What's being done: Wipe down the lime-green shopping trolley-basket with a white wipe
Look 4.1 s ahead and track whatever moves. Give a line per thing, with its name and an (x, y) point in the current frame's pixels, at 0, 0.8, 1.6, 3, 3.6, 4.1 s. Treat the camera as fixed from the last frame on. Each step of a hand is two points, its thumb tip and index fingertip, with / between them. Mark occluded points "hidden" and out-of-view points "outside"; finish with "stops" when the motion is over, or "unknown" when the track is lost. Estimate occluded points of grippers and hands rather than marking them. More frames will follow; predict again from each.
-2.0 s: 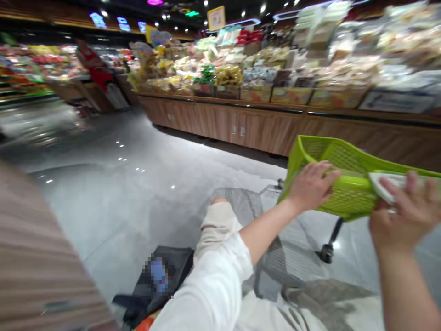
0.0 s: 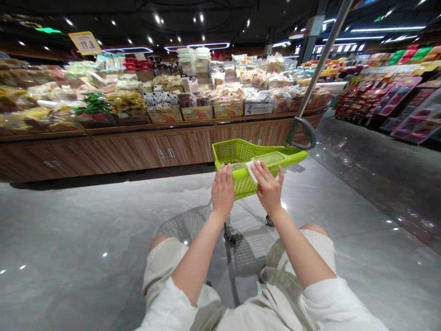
white wipe: (254, 171) (249, 175) (241, 177) (262, 170) (259, 173) (265, 171)
left hand: (229, 181)/(231, 164) (234, 190)/(238, 170) (231, 190)/(234, 171) (237, 191)/(238, 171) stops
right hand: (259, 181)/(249, 166) (254, 184)/(245, 167) (249, 187)/(237, 173) (267, 182)/(256, 166) (265, 184)/(254, 167) (272, 181)/(262, 166)

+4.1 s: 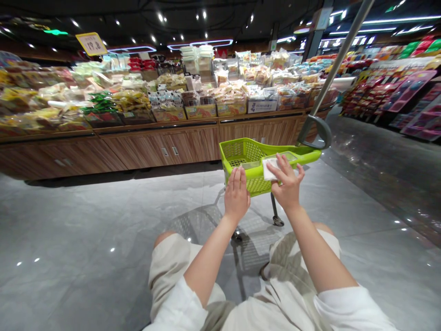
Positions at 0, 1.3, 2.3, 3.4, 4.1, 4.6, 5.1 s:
lime-green shopping trolley-basket: (260, 161) (260, 160) (260, 160) (260, 162) (249, 165) (253, 160) (252, 160)
white wipe: (270, 168) (255, 176) (257, 172) (246, 179) (281, 168) (249, 168) (254, 174)
left hand: (244, 189)/(244, 169) (245, 187)/(243, 168) (243, 188)/(241, 168) (239, 187)/(236, 168) (238, 184)/(240, 161) (250, 184)/(249, 163) (246, 187)/(249, 164)
right hand: (276, 178)/(266, 164) (264, 184)/(255, 167) (266, 182)/(255, 164) (254, 189)/(243, 171) (287, 180)/(277, 161) (261, 177)/(250, 161) (266, 184)/(259, 165)

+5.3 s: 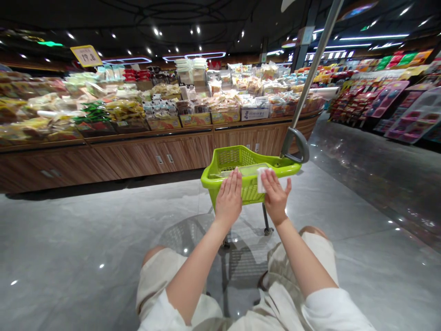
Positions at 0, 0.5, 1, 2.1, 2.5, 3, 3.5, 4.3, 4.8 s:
white wipe: (263, 179) (269, 178) (277, 175) (248, 184) (246, 184) (248, 183) (251, 184) (248, 182) (253, 183)
left hand: (237, 194)/(240, 173) (240, 195)/(241, 172) (245, 194)/(242, 172) stops
right hand: (268, 190)/(261, 173) (270, 188)/(265, 173) (273, 187)/(273, 170) (259, 193)/(250, 179) (257, 193)/(250, 178) (259, 194)/(250, 179) (262, 194)/(253, 179) (263, 191)/(256, 175) (265, 193)/(256, 178)

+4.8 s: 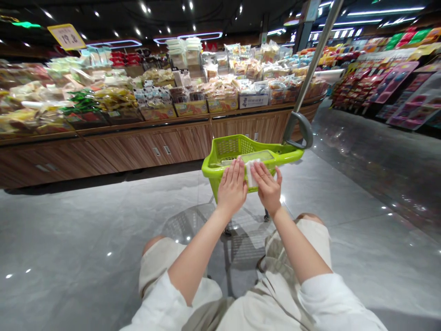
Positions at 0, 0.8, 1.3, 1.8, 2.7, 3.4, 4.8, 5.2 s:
white wipe: (252, 172) (248, 171) (248, 171) (249, 171) (248, 168) (280, 162) (268, 153) (265, 156)
left hand: (245, 183)/(244, 161) (245, 182)/(243, 160) (245, 182)/(243, 160) (246, 182)/(244, 160) (246, 181)/(244, 159) (247, 180)/(246, 158) (240, 170)/(238, 151) (240, 171)/(238, 151)
right hand: (264, 181)/(255, 166) (258, 181)/(249, 166) (258, 181)/(250, 166) (256, 180)/(248, 167) (258, 178)/(250, 163) (279, 175)/(278, 157) (269, 165)/(264, 147) (267, 168)/(261, 152)

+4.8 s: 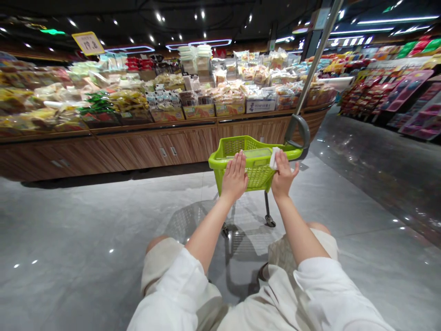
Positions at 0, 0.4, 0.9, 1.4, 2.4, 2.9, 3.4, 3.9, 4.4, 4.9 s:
white wipe: (275, 158) (271, 161) (276, 159) (264, 163) (256, 166) (255, 165) (251, 166) (253, 166) (249, 169) (250, 168)
right hand: (275, 170)/(270, 152) (273, 173)/(268, 156) (277, 170)/(272, 153) (270, 172)/(263, 157) (265, 175)/(256, 160) (264, 175)/(255, 159) (260, 175)/(251, 160) (263, 176)/(254, 160) (256, 178)/(247, 164) (256, 178)/(247, 165)

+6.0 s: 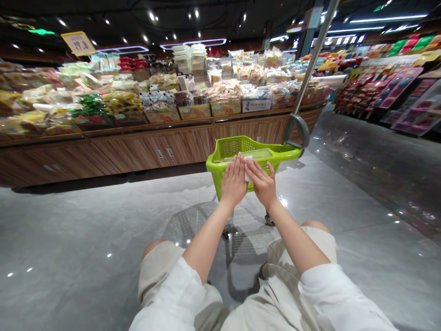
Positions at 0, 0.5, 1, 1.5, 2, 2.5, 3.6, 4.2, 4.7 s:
lime-green shopping trolley-basket: (249, 159) (249, 159) (243, 157) (238, 158) (239, 159) (244, 160) stops
white wipe: (247, 169) (249, 169) (242, 167) (236, 166) (235, 169) (240, 170) (245, 170) (258, 167) (262, 167)
left hand: (245, 178)/(244, 157) (244, 177)/(243, 157) (239, 177)/(238, 157) (230, 177)/(229, 157) (234, 178)/(231, 159) (237, 180)/(235, 159) stops
right hand: (256, 177)/(245, 166) (260, 177)/(250, 163) (254, 176)/(243, 162) (243, 176)/(234, 162) (243, 180)/(234, 165) (248, 181)/(238, 166) (254, 182)/(243, 165) (264, 179)/(256, 162) (266, 179)/(259, 162)

